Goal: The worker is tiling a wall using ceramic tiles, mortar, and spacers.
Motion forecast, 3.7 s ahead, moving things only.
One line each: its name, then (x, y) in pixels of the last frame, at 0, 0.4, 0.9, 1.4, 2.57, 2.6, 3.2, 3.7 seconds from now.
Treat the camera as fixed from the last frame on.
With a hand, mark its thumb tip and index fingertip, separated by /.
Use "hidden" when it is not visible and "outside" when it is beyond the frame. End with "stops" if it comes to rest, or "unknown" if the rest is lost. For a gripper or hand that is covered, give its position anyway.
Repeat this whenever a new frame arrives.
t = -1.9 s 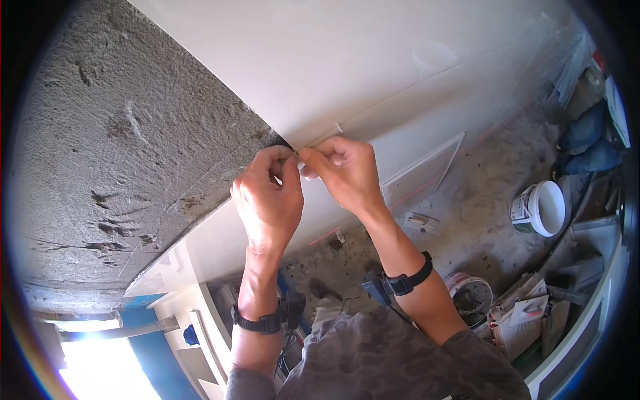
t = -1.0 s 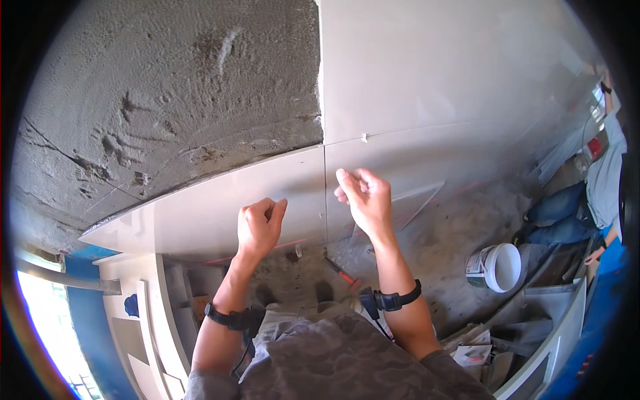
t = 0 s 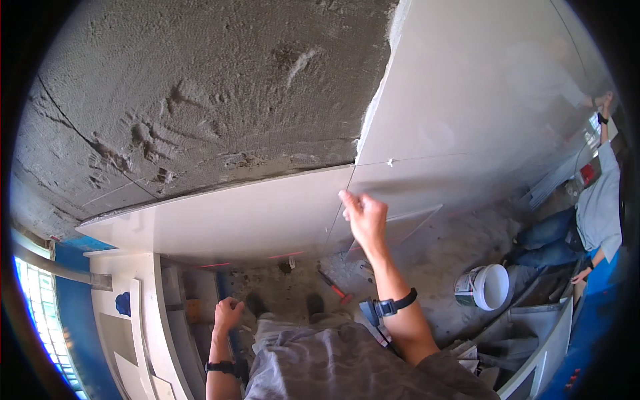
large glossy beige ceramic tile: (230, 215) (230, 215) (230, 215) (230, 215) (230, 215) (230, 215) (239, 211) (256, 203)
left hand: (242, 304)/(237, 303) (244, 304)/(239, 304) (240, 304)/(234, 302) (231, 321)/(225, 320) (335, 197)/(329, 210) (337, 196)/(332, 209) (326, 206)/(326, 223) (322, 205)/(325, 216)
right hand: (341, 192)/(350, 212) (343, 187)/(349, 210) (331, 215)/(342, 227) (344, 246)/(348, 254) (342, 178)/(354, 205) (341, 178)/(354, 205) (265, 214)/(274, 223) (321, 183)/(327, 199)

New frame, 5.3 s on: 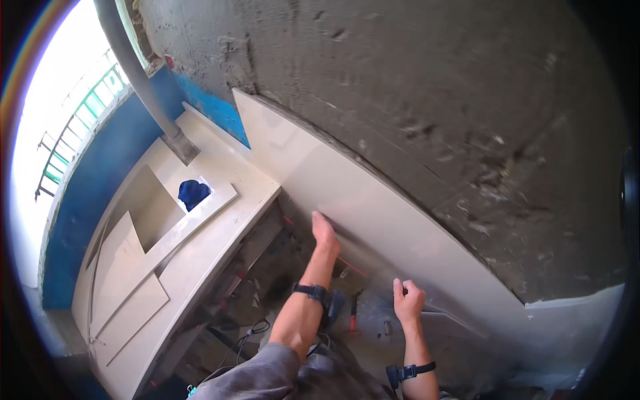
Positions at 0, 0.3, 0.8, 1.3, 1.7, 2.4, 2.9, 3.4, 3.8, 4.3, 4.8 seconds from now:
large glossy beige ceramic tile: (365, 220) (368, 209) (349, 188) (332, 175) (337, 167) (341, 161) (343, 193) (354, 194) (385, 192) (425, 228) (443, 257)
left hand: (317, 211)/(328, 210) (306, 203)/(299, 204) (305, 200)/(293, 200) (310, 211)/(303, 205) (328, 217)/(300, 201) (350, 233)/(320, 217) (350, 245)/(320, 227) (348, 244)/(335, 245) (336, 237)/(324, 240) (369, 250)/(365, 241) (413, 275)/(411, 267)
right hand: (398, 281)/(403, 292) (378, 276)/(385, 286) (321, 226)/(328, 240) (283, 196)/(287, 206) (266, 209)/(272, 219) (289, 204)/(292, 212) (316, 246)/(322, 257) (382, 327)/(384, 338) (326, 268)/(331, 276) (417, 295)/(409, 296) (441, 295)/(429, 298)

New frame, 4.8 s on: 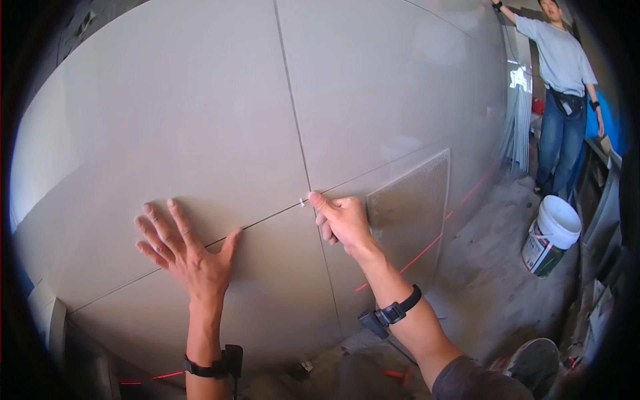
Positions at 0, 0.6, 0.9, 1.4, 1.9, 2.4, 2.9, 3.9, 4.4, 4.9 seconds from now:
large glossy beige ceramic tile: (175, 130) (171, 116) (174, 113) (174, 117) (183, 114) (178, 111) (118, 271) stops
left hand: (237, 227)/(171, 198) (229, 227)/(167, 199) (224, 227)/(165, 199) (238, 222)/(166, 197) unknown
right hand: (314, 191)/(325, 222) (248, 231)/(260, 255) (213, 181)/(230, 206) (306, 193)/(315, 225) (309, 194)/(314, 228) (304, 187)/(305, 214) (311, 218)/(326, 246) (292, 326)/(306, 329) (286, 329)/(296, 331) (285, 328)/(293, 332)

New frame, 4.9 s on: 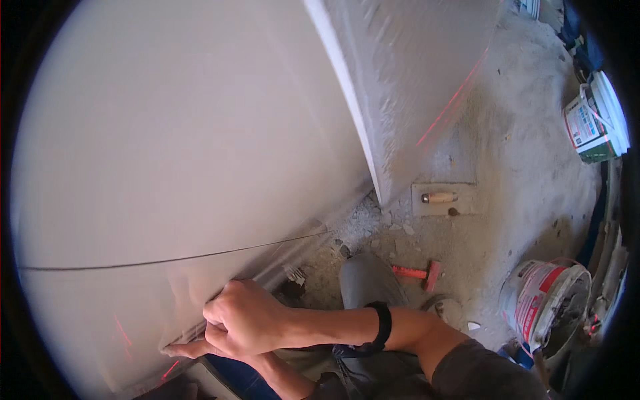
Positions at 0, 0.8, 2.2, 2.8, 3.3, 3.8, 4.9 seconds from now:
left hand: (212, 320)/(179, 329) (229, 298)/(173, 347) (213, 318)/(180, 353) (186, 349)/(169, 373) (181, 354)/(167, 377) (180, 356)/(165, 378) (177, 359)/(163, 380)
right hand: (217, 324)/(234, 324) (257, 317)/(276, 315) (315, 201)/(322, 221) (327, 172)/(336, 196) (331, 165)/(340, 186) (329, 171)/(338, 193) (333, 168)/(341, 191)

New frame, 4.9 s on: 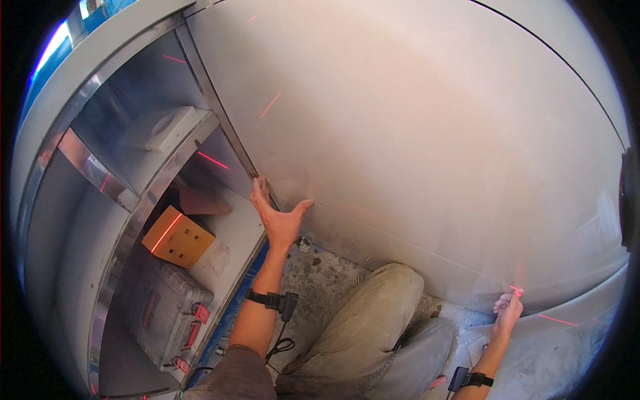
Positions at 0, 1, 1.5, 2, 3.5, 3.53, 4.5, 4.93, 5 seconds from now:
left hand: (306, 200)/(256, 179) (270, 158)/(247, 131) (258, 182)/(255, 149) (236, 166)/(231, 140) (459, 261)/(454, 231) (460, 261)/(455, 232) (464, 266)/(463, 237) (482, 281)/(470, 242) (496, 288)/(490, 253)
right hand: (522, 289)/(504, 298) (524, 294)/(508, 300) (521, 289)/(507, 299) (507, 286)/(497, 290) (481, 276)/(477, 285) (482, 275)/(477, 285) (506, 286)/(488, 301) stops

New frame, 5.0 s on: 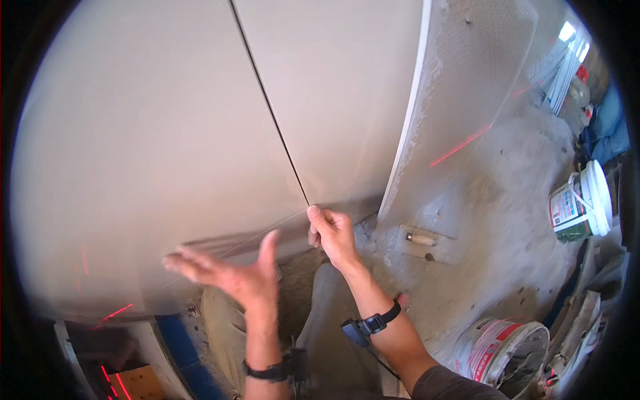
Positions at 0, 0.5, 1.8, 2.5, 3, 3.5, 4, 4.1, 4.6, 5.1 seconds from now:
left hand: (276, 233)/(178, 247) (312, 206)/(225, 225) unknown
right hand: (312, 206)/(313, 232) (332, 200)/(336, 224) (317, 204)/(324, 226) (307, 209)/(316, 233) (252, 272)/(266, 275) (325, 244)/(339, 244) (324, 245)/(333, 244) (325, 245)/(334, 244) (312, 258)/(319, 258) (282, 276)/(285, 275)

